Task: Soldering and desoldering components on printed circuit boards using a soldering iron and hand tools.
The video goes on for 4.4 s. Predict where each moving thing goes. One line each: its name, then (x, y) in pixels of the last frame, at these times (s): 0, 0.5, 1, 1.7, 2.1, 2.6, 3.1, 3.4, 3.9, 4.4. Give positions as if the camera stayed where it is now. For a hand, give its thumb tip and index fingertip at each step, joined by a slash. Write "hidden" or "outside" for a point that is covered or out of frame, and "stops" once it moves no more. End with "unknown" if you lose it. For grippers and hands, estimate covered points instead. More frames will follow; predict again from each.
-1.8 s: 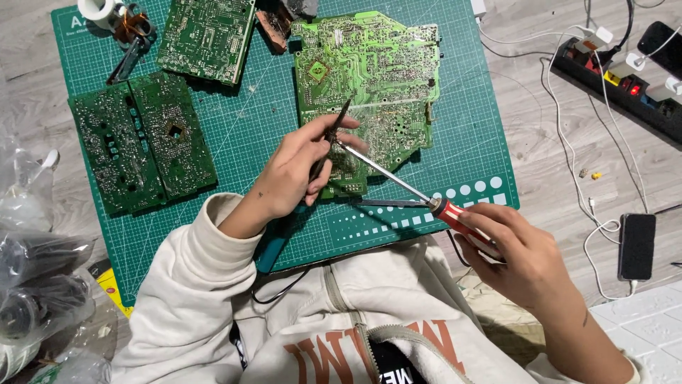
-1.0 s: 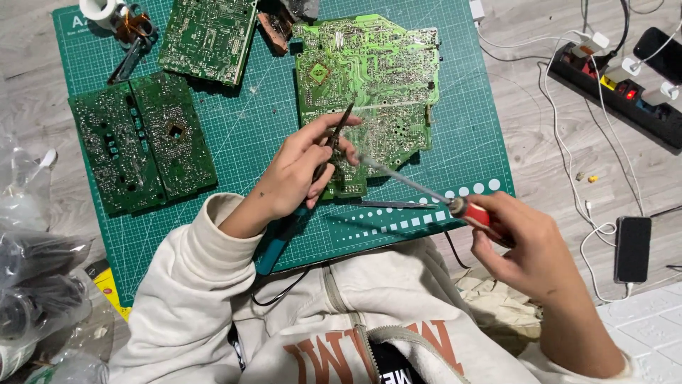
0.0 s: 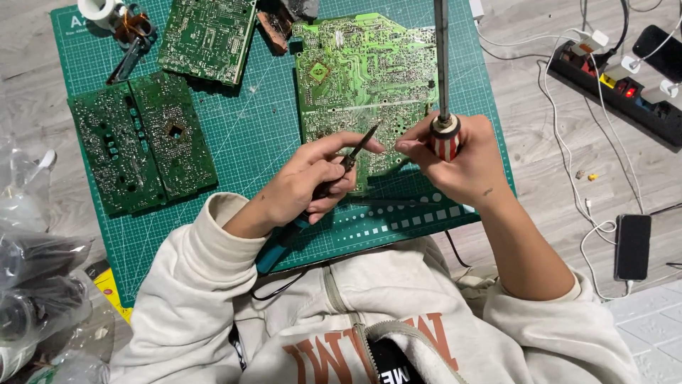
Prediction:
screwdriver with American flag handle: (444, 112) (439, 107) (437, 107) (460, 196) (454, 206) (453, 203) (449, 203) (444, 207) (440, 206) (429, 124)
left hand: (339, 169)/(378, 147) (338, 159)/(367, 151) (339, 151)/(374, 145) (341, 154)/(379, 146) (340, 153)/(376, 142) (336, 156)/(376, 137) (340, 151)/(374, 130) (342, 154)/(377, 131) (334, 153)/(367, 115) (333, 171)/(382, 140)
right hand: (407, 147)/(399, 145) (411, 132)/(405, 133) (416, 130)/(410, 135) (482, 217)/(478, 178) (480, 220)/(471, 189) (481, 220)/(469, 187) (487, 233)/(501, 213) (481, 235)/(479, 211) (470, 243)/(467, 206) (399, 175)/(401, 135)

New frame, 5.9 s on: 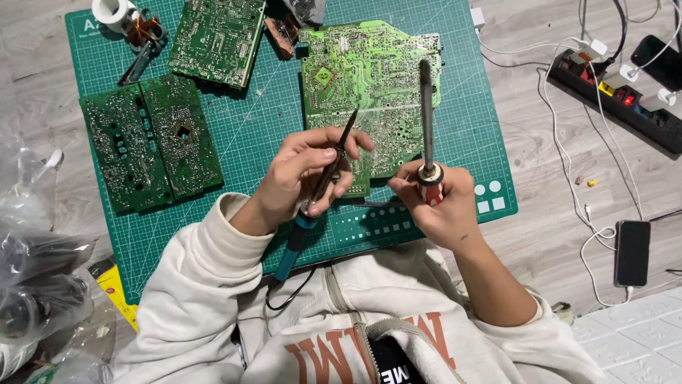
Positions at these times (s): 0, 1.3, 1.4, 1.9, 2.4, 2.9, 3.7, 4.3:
teal-handled soldering iron: (318, 196) (302, 177) (303, 178) (305, 183) stops
screwdriver with American flag handle: (428, 158) (415, 169) (425, 167) (444, 205) (440, 207) (437, 209) stops
left hand: (331, 151)/(355, 152) (334, 146)/(344, 145) (337, 148)/(347, 147) (340, 159)/(348, 154) stops
right hand: (398, 182)/(397, 188) (402, 193)/(406, 198) (412, 192)/(416, 177) (467, 228)/(464, 194) (463, 229)/(459, 197) (463, 233)/(485, 214) (452, 257)/(466, 231) (454, 251)/(464, 219)

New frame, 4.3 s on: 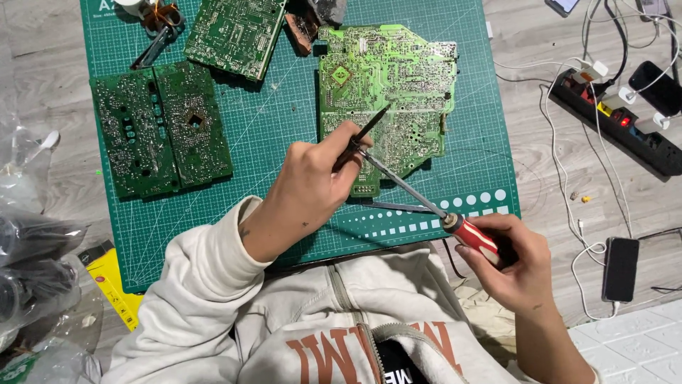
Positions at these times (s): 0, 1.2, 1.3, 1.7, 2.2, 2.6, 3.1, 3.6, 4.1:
teal-handled soldering iron: (324, 180) (323, 175) (323, 176) (324, 174) (324, 172) (326, 175) (328, 174) (293, 158) (263, 171)
screwdriver with American flag handle: (440, 213) (448, 215) (448, 215) (446, 214) (446, 209) (444, 217) (440, 219) (447, 268) (337, 232)
left hand: (355, 158)/(369, 139) (346, 143)/(379, 146) (351, 140)/(379, 149) (350, 134)/(377, 141) (344, 136)/(376, 133) (354, 143)/(377, 132) (353, 143)/(367, 145) (308, 108)/(355, 133) (265, 128)/(328, 146)
right hand: (460, 255)/(473, 224) (479, 273)/(479, 220) (478, 274)/(479, 226) (476, 267)/(478, 226) (476, 242)/(469, 218) (471, 265)/(463, 217) (470, 266)/(456, 221) (480, 302)/(452, 259) (373, 254)/(342, 221)

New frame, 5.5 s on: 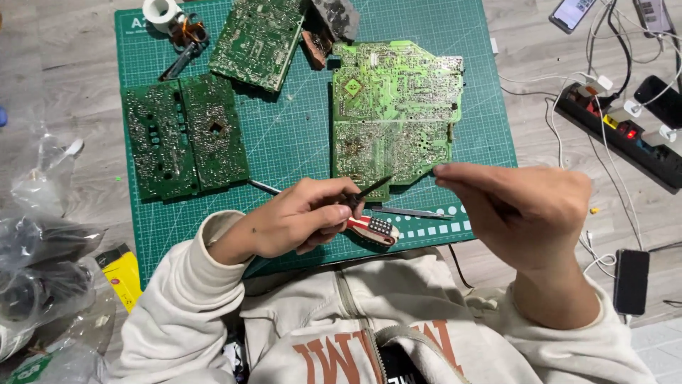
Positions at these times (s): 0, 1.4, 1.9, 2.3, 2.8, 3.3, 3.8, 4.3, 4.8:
teal-handled soldering iron: (314, 217) (321, 252) (304, 237) (297, 197) (319, 237) (329, 254) (328, 258) (296, 191) (300, 118)
left hand: (346, 211)/(349, 222) (369, 249)/(384, 242) (341, 234)/(369, 203) (320, 180)/(343, 164) (363, 227)/(370, 225) (368, 257)/(373, 237) (359, 254)/(372, 230) (327, 180)/(343, 162) (326, 99)/(340, 78)
right hand: (442, 178)/(443, 175) (413, 172)/(407, 153) (384, 194)/(375, 193) (401, 237)/(376, 241) (398, 232)/(376, 211) (389, 184)/(379, 185) (391, 194)/(389, 193) (402, 191)/(376, 182) (358, 120)/(375, 60)

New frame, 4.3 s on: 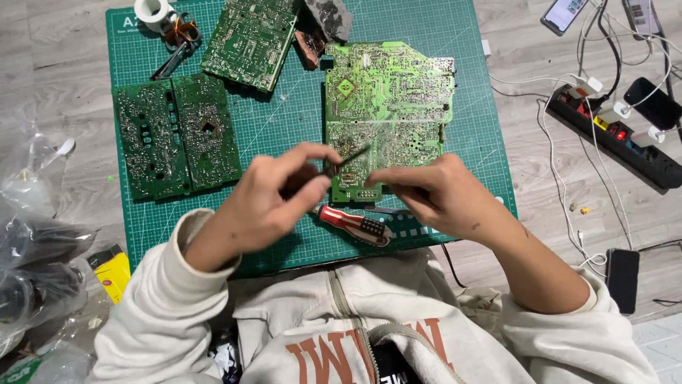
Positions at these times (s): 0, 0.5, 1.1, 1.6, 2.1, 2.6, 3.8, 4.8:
teal-handled soldering iron: (293, 194) (297, 121) (303, 143) (313, 162) (318, 177) (302, 154) (309, 161) (301, 148)
left hand: (324, 183)/(340, 164) (323, 102)/(337, 81) (324, 125)/(344, 116) (337, 155)/(354, 146) (348, 179)/(367, 166) (331, 156)/(350, 145) (337, 157)/(346, 159) (324, 133)/(334, 115)
right hand: (398, 194)/(372, 185) (355, 122)/(371, 64) (354, 116)/(349, 121) (361, 130)/(353, 135) (375, 153)/(369, 151) (365, 142)/(358, 139) (362, 137)/(351, 133) (363, 137)/(357, 130)

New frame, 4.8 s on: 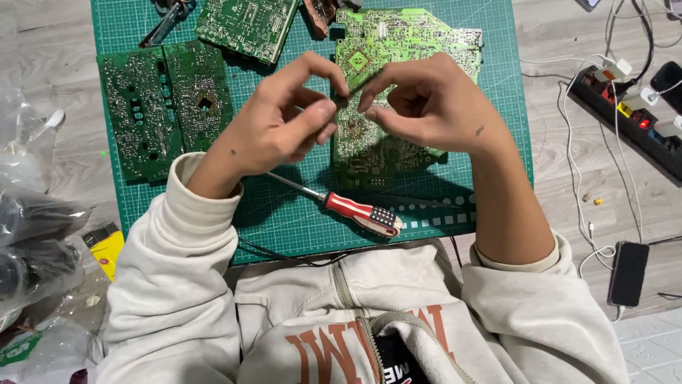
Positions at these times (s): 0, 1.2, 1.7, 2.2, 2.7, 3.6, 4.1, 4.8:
teal-handled soldering iron: (304, 130) (315, 156) (315, 146) (308, 134) (311, 136) (323, 162) (321, 152) (309, 130)
left hand: (330, 114)/(342, 93) (355, 146)/(357, 135) (345, 138)/(362, 125) (329, 112)/(341, 87) (343, 123)/(354, 109) (361, 152)/(362, 139) (355, 145)/(367, 132) (333, 103)/(339, 81)
right hand: (374, 119)/(367, 110) (385, 119)/(376, 114) (376, 120)/(378, 114) (373, 124)/(374, 121) (370, 119)/(360, 115) (388, 117)/(379, 112) (384, 119)/(372, 102) (376, 110)/(365, 110)

